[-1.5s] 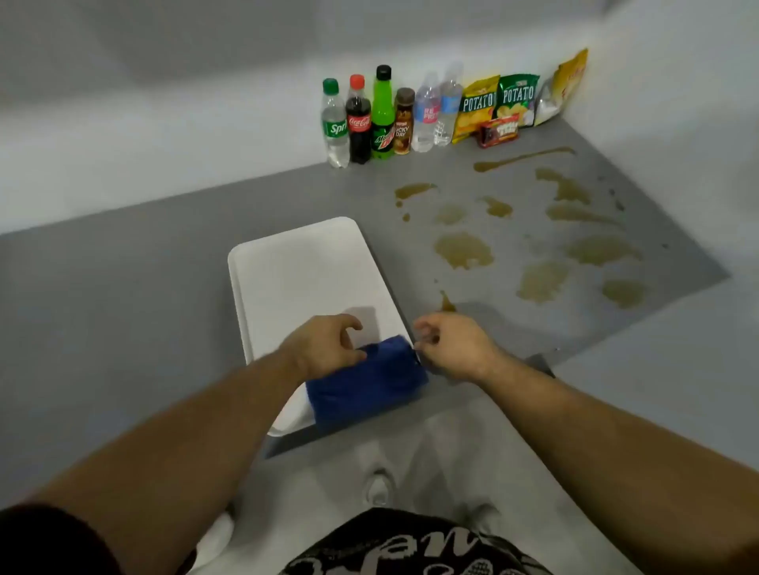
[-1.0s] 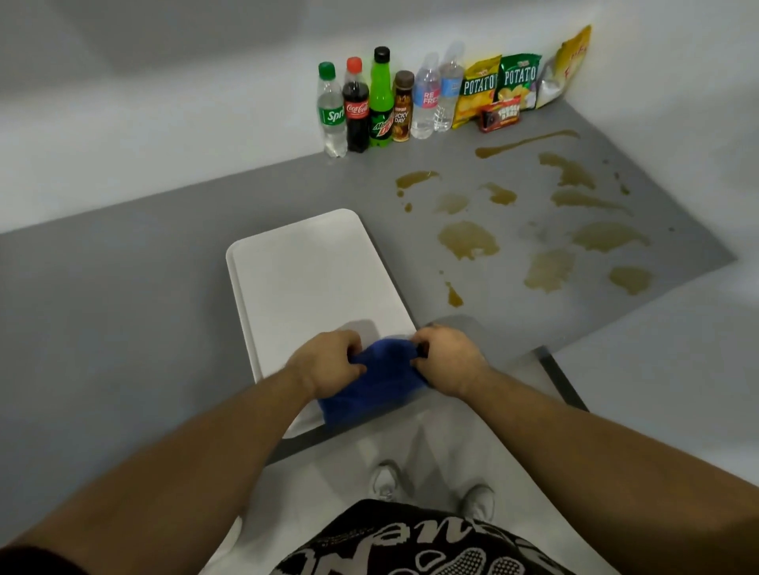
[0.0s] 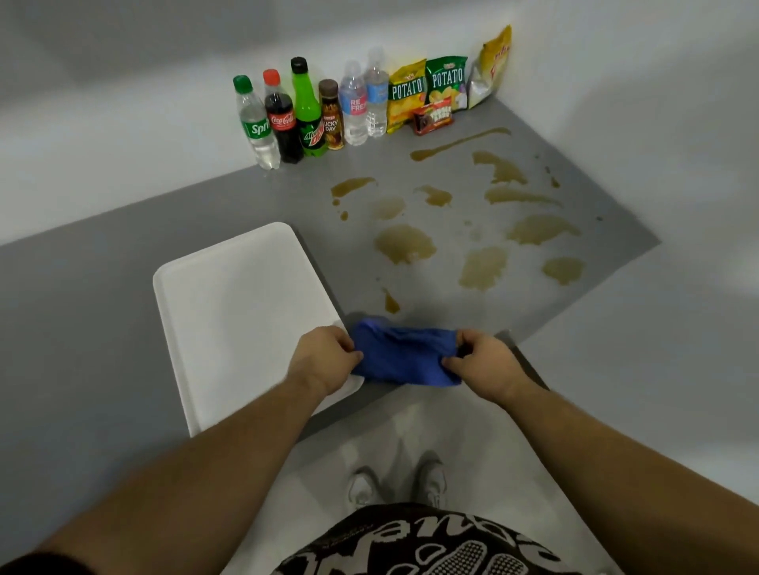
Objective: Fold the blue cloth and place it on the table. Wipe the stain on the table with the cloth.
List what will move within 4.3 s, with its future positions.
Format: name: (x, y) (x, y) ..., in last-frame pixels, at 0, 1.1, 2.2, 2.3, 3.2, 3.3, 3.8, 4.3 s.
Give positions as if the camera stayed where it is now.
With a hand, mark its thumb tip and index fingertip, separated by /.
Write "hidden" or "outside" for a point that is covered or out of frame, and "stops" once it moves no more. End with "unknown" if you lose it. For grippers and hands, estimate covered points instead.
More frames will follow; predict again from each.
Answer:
blue cloth: (407, 354) (450, 347) (419, 330) (418, 323) (417, 296) (418, 309) (399, 280) (393, 283)
left hand: (358, 352)/(354, 353) (397, 338)/(400, 341) (345, 316)/(341, 306) (341, 316)/(340, 305) (338, 281)/(330, 261) (336, 276)/(328, 254) (326, 275)/(326, 256) (326, 276)/(327, 258)
right hand: (447, 362)/(454, 357) (466, 301)/(466, 304) (380, 346)/(376, 307) (381, 335)/(379, 298) (381, 301)/(393, 268) (380, 314)/(393, 279) (370, 280)/(379, 254) (359, 288)/(364, 258)

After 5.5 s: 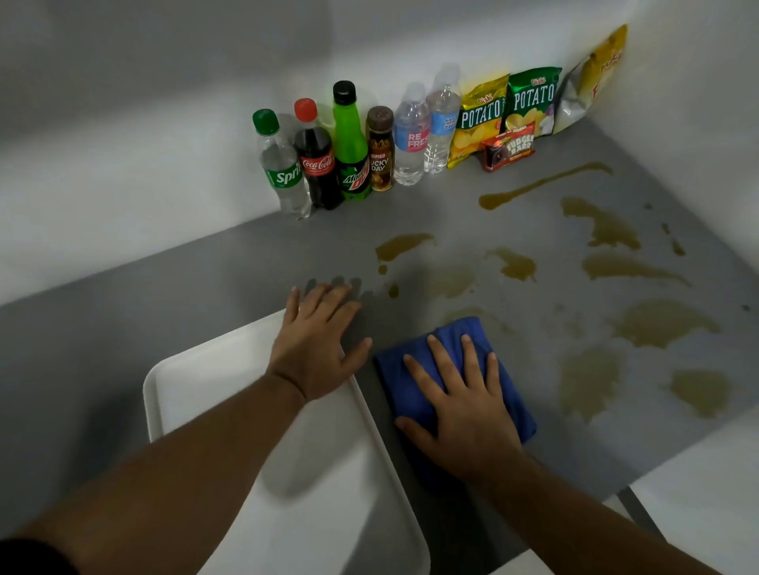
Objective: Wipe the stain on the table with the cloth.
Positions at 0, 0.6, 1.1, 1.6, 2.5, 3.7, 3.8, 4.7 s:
blue cloth: (454, 397) (436, 379) (442, 352) (436, 326) (408, 316) (446, 279) (439, 267) (440, 272)
left hand: (363, 338)/(351, 305) (338, 320)/(343, 296) (335, 321)/(338, 291) (336, 322)/(338, 296) (330, 298)/(330, 268) stops
right hand: (399, 419)/(411, 357) (389, 390)/(397, 340) (398, 356)/(415, 311) (398, 323)/(414, 285) (366, 318)/(375, 279) (414, 273)/(426, 241) (402, 260)/(419, 230) (416, 271)/(413, 242)

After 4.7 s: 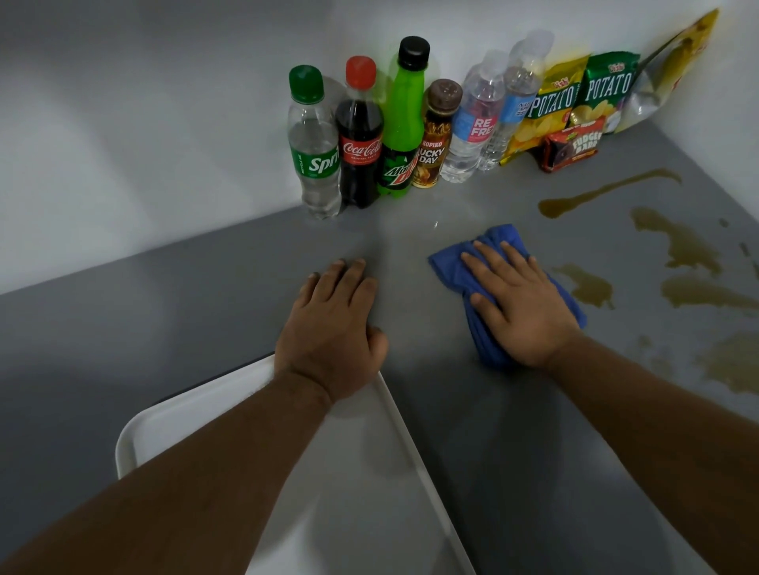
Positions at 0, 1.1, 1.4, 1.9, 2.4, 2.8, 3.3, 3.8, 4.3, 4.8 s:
blue cloth: (506, 294) (534, 366) (535, 370) (557, 396) (607, 421) (655, 488) (690, 518) (707, 512) (721, 513) (706, 480)
left hand: (367, 326)/(366, 285) (372, 331)/(366, 283) (371, 334)/(369, 282) (368, 344)/(368, 290) (472, 390)/(464, 335) (519, 417)/(508, 365) (524, 416)/(509, 363) (528, 416)/(510, 362) stops
right hand: (477, 292)/(468, 255) (500, 370)/(492, 323) (495, 364)/(500, 317) (518, 391)/(523, 342) (565, 411)/(568, 360) (599, 474)/(609, 413) (630, 504)/(630, 436) (647, 510)/(645, 439) (661, 526)/(650, 445) (654, 480)/(642, 410)

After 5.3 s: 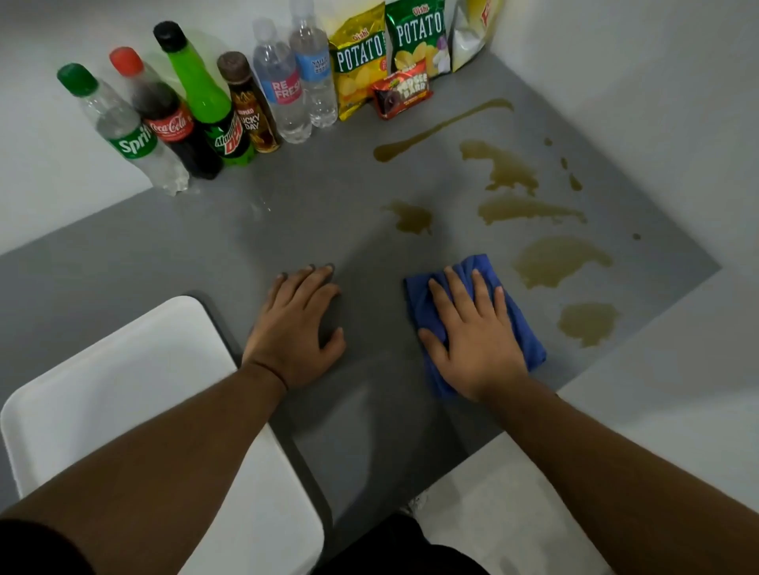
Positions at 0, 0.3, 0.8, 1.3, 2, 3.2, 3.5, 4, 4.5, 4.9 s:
blue cloth: (471, 325) (492, 317) (488, 306) (473, 284) (450, 237) (413, 217) (433, 222) (443, 277) (466, 325) (491, 331)
left hand: (341, 330)/(334, 290) (338, 331)/(331, 291) (340, 327)/(332, 289) (346, 265)/(334, 234) (346, 265)/(333, 233) (346, 266)/(331, 232) (346, 266)/(333, 232) (345, 266)/(331, 234) (347, 265)/(334, 236) (366, 271)/(356, 242)
right hand: (425, 326)/(437, 281) (452, 322)/(455, 277) (445, 317)/(450, 270) (437, 299)/(433, 255) (411, 236)/(421, 202) (376, 214)/(387, 184) (402, 227)/(399, 198) (420, 290)/(405, 257) (434, 334)/(430, 294) (448, 332)/(453, 292)

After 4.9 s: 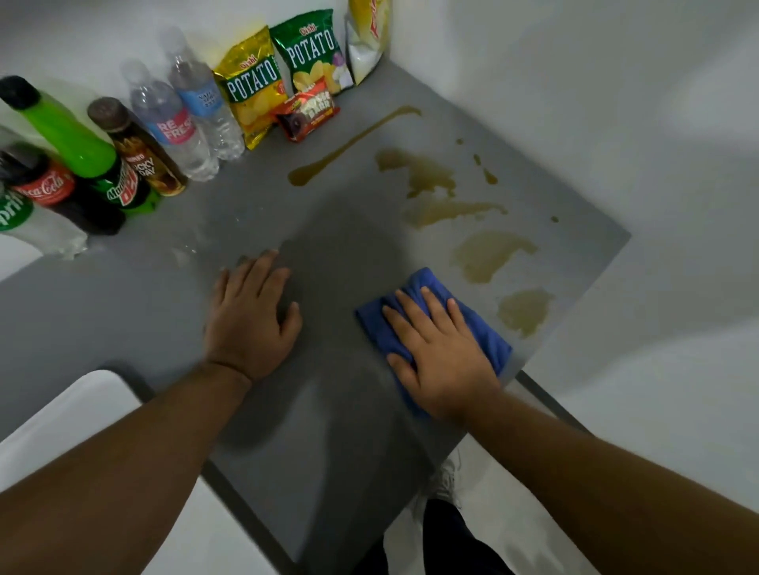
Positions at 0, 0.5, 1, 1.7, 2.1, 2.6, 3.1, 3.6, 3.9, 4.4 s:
blue cloth: (433, 339) (467, 330) (491, 328) (520, 319) (518, 303) (529, 290) (529, 284) (548, 271) (565, 266) (576, 250)
left hand: (295, 304)/(281, 275) (393, 337)/(383, 303) (409, 337)/(394, 302) (413, 338)/(396, 302) (411, 340)/(397, 303) (413, 339)/(395, 304) (459, 300)/(439, 264) (460, 293)/(445, 262) stops
right hand: (391, 349)/(391, 306) (425, 341)/(422, 296) (449, 332)/(447, 289) (496, 341)/(474, 303) (480, 312)/(471, 270) (490, 295)/(486, 256) (489, 288)/(488, 249) (508, 271)/(520, 231) (540, 265)/(547, 228) (550, 250)/(552, 214)

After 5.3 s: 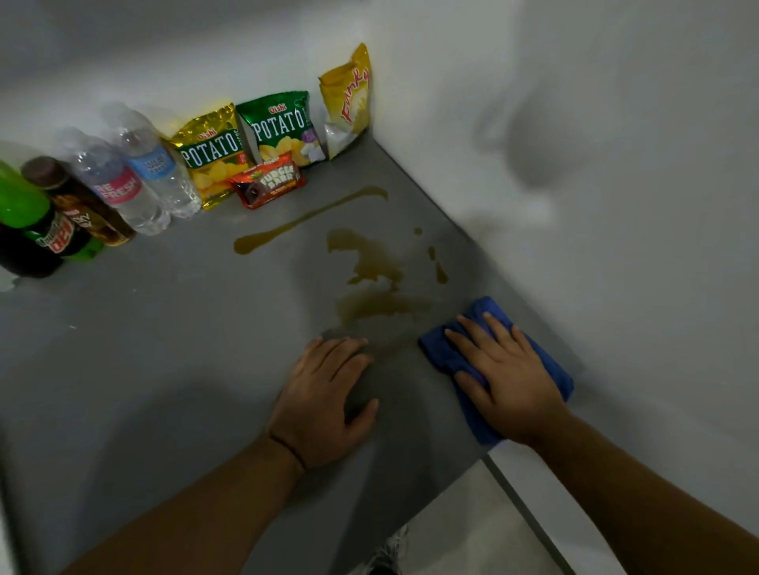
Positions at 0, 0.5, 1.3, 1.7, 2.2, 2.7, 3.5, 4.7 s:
blue cloth: (496, 369) (460, 357) (445, 321) (427, 342) (399, 340) (388, 338) (380, 317) (437, 285)
left hand: (373, 395)/(364, 358) (305, 335)/(299, 311) (302, 338)/(296, 314) (301, 339)/(297, 313) (300, 341)/(295, 314) (299, 342)/(294, 312) (299, 339)/(291, 304) (310, 314)/(300, 281)
right hand: (460, 367)/(453, 329) (428, 361)/(420, 322) (411, 305)/(422, 274) (399, 346)/(393, 311) (370, 344)/(368, 311) (359, 342)/(357, 306) (337, 313)/(356, 274) (399, 273)/(409, 244)

